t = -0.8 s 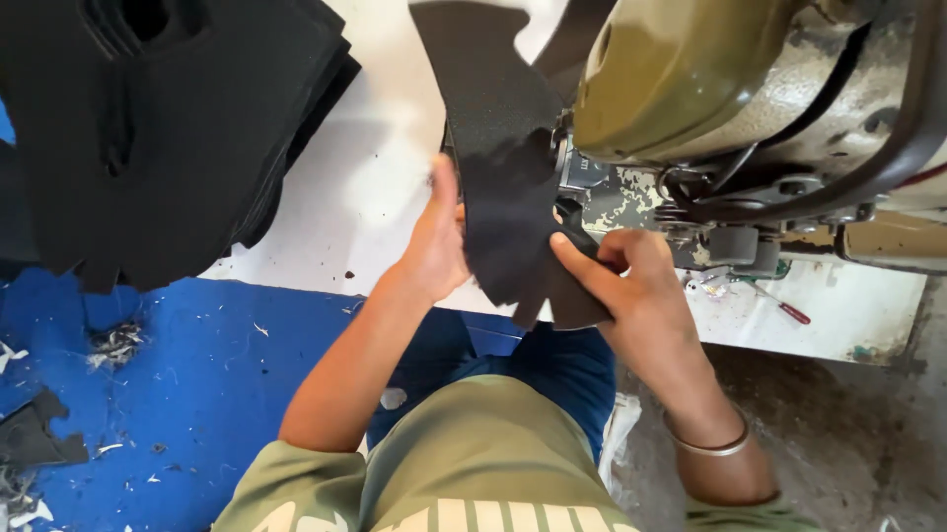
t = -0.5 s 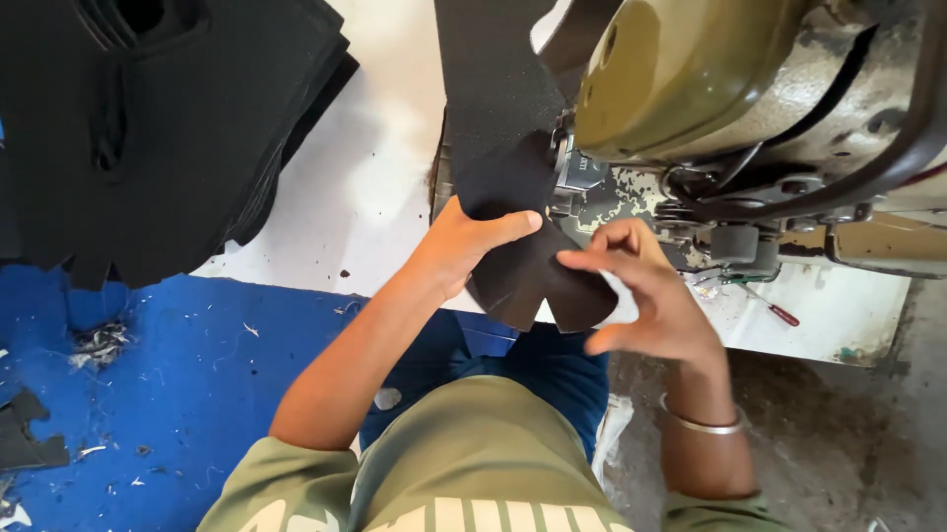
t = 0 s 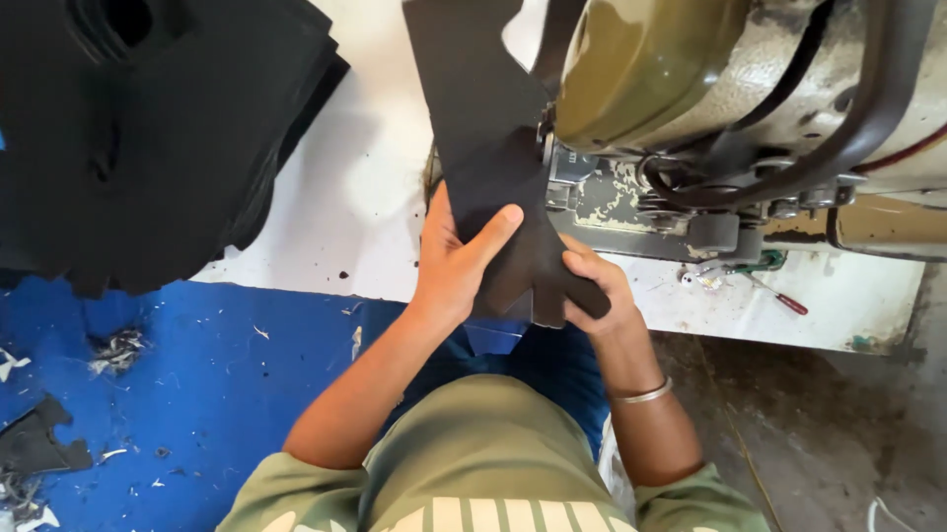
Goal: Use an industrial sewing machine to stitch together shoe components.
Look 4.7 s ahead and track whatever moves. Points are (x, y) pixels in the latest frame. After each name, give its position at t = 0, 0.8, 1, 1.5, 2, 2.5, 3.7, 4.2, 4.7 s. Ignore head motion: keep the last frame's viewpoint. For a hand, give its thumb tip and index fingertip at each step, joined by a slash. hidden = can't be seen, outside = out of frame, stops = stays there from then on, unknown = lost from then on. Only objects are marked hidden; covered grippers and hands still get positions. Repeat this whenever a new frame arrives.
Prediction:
black fabric shoe upper: (496, 160) (526, 152) (517, 143) (568, 191) (571, 184) (538, 177) (512, 181) (533, 117) (523, 124)
left hand: (511, 212)/(499, 171) (549, 104)/(533, 91) (486, 92)/(494, 94) (536, 184)/(552, 190) (540, 209)/(513, 236) (471, 116)/(473, 113) (624, 43)/(629, 14) (543, 113)/(497, 31) (537, 137)/(528, 86)
right hand: (575, 252)/(523, 237) (554, 251)/(538, 191) (531, 257)/(535, 219) (599, 256)/(586, 253) (587, 218)/(566, 199) (547, 201)/(528, 189) (557, 197)/(556, 215) (550, 204)/(550, 193) (556, 202)/(546, 179)

